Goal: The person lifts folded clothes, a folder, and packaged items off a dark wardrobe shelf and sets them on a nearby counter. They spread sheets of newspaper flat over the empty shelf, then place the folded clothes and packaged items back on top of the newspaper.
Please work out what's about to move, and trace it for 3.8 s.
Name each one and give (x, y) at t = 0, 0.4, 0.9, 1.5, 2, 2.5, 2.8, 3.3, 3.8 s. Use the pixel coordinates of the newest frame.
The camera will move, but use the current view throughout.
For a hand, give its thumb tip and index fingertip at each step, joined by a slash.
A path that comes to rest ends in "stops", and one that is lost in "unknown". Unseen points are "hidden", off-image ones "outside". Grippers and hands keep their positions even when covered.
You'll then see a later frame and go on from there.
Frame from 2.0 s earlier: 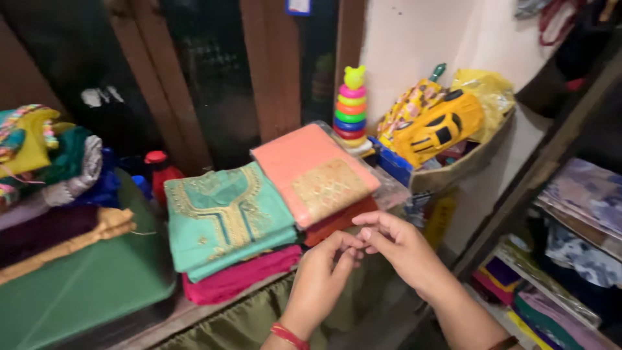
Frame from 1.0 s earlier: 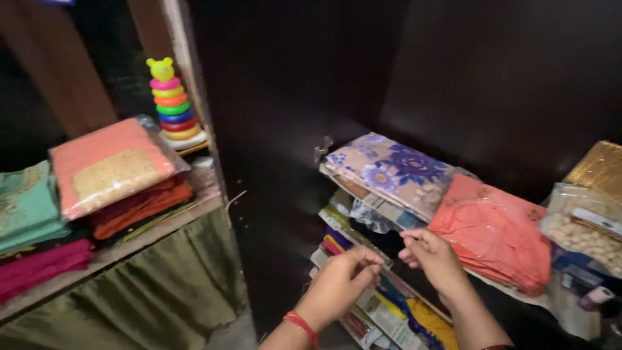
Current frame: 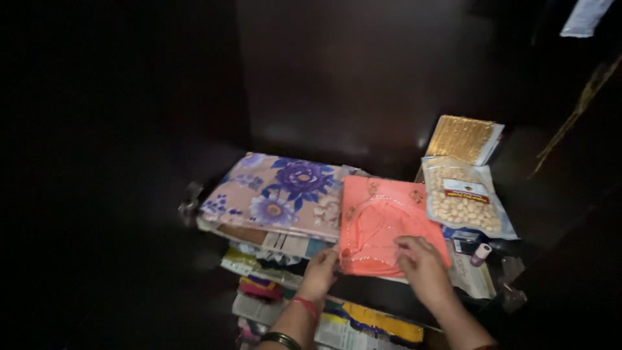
coral embroidered top: (389, 224) (394, 225) (394, 228) (394, 229) (386, 235) (382, 244) (380, 246) (385, 256) (378, 275)
left hand: (341, 237)/(348, 240) (337, 230)/(355, 231) (342, 227)/(360, 234) (343, 227)/(362, 238) (354, 233)/(363, 229) (349, 244)/(352, 240) (347, 239)/(338, 224) (341, 258)/(342, 224) (329, 299)/(330, 259)
right hand: (402, 257)/(400, 242) (354, 266)/(367, 225) (382, 233)/(387, 224) (372, 237)/(378, 223) (380, 308)/(369, 294) (463, 251)/(436, 258) (437, 230)/(423, 234) (417, 262)/(427, 239) (419, 283)/(424, 251)

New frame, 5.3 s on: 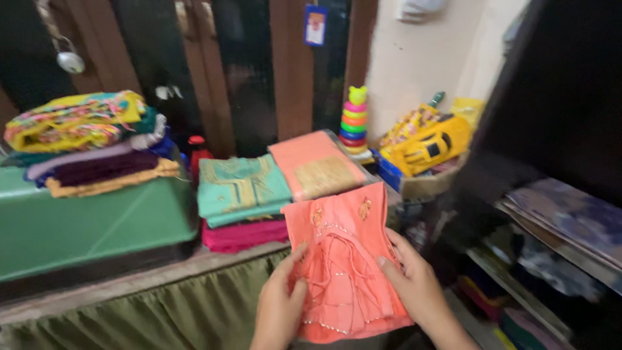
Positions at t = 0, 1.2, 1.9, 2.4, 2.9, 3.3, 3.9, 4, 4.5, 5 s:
coral embroidered top: (344, 264) (244, 194) (238, 185) (234, 185) (243, 181) stops
left hand: (300, 282)/(300, 247) (203, 195)/(203, 174) (204, 193)/(201, 175) (220, 198)/(213, 184) (273, 206)/(277, 204) (374, 260)/(378, 255) outside outside outside outside
right hand: (379, 258)/(381, 230) (269, 181)/(263, 168) (264, 181)/(262, 168) (268, 190)/(269, 185) (293, 202)/(288, 200) (384, 243)/(377, 238) outside/(582, 343) outside outside outside

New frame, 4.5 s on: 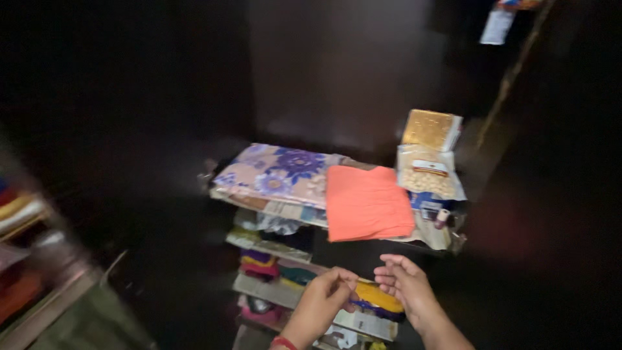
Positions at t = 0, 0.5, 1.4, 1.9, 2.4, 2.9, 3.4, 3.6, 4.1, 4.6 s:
plain coral folded pants: (367, 203) (375, 216) (377, 218) (373, 225) (370, 220) (367, 226) (352, 262) (344, 292) outside outside
left hand: (351, 285)/(356, 282) (359, 241)/(359, 240) (344, 211)/(345, 211) (338, 215)/(339, 213) (341, 219)/(340, 201) (337, 231)/(335, 197) (321, 282)/(318, 240) (310, 329)/(302, 278) outside outside
right hand: (393, 265)/(383, 260) (420, 267)/(415, 265) (410, 244)/(401, 246) (419, 214)/(415, 220) (387, 213)/(398, 199) (377, 220)/(382, 198) (376, 269)/(376, 239) (368, 309)/(366, 271) outside/(253, 338) outside

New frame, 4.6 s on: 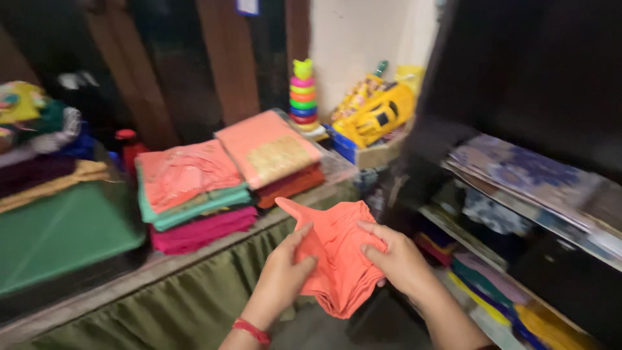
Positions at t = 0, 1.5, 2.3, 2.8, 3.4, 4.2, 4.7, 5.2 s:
plain coral folded pants: (336, 255) (192, 176) (200, 172) (200, 172) hidden hidden hidden hidden
left hand: (313, 259)/(308, 224) (164, 187)/(147, 168) (310, 213)/(316, 204) (498, 293)/(501, 280) outside outside outside outside
right hand: (362, 247)/(356, 223) (227, 165)/(230, 152) (342, 202)/(339, 196) (518, 278)/(508, 268) outside outside outside outside

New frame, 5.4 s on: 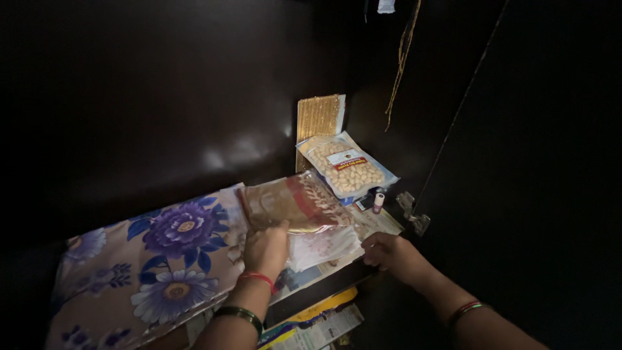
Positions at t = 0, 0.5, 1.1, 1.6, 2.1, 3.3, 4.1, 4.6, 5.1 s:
gold and red fabric in clear plastic: (294, 204) (306, 239) (306, 250) (308, 255) (306, 253) (294, 277) (297, 286) (305, 291) (313, 298)
left hand: (284, 231)/(288, 224) (312, 282)/(311, 266) (255, 280)/(245, 275) (266, 280)/(265, 272) (217, 293)/(257, 277) (263, 300)/(262, 301) (251, 299)/(261, 291) (261, 298)/(278, 297) (270, 321)/(267, 308)
right hand: (369, 253)/(365, 251) (380, 241)/(386, 240) (370, 254)/(374, 247) (373, 272)/(370, 270) (357, 260)/(353, 264) (370, 256)/(367, 267) (354, 266)/(338, 263) (347, 289)/(337, 280) (359, 296)/(353, 278)

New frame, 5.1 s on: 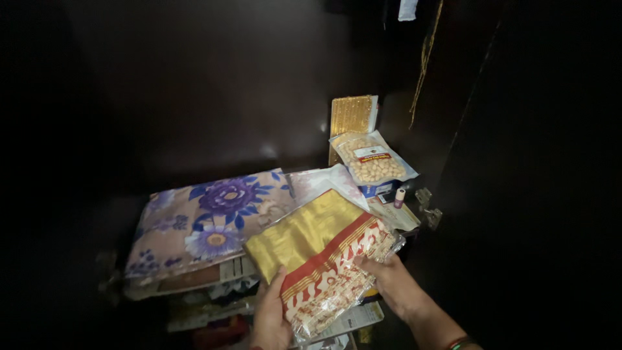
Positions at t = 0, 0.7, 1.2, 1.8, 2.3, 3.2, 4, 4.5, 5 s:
gold and red fabric in clear plastic: (321, 261) outside outside hidden hidden hidden hidden hidden hidden
left hand: (282, 270)/(283, 263) outside outside unknown
right hand: (355, 259)/(356, 248) outside outside unknown

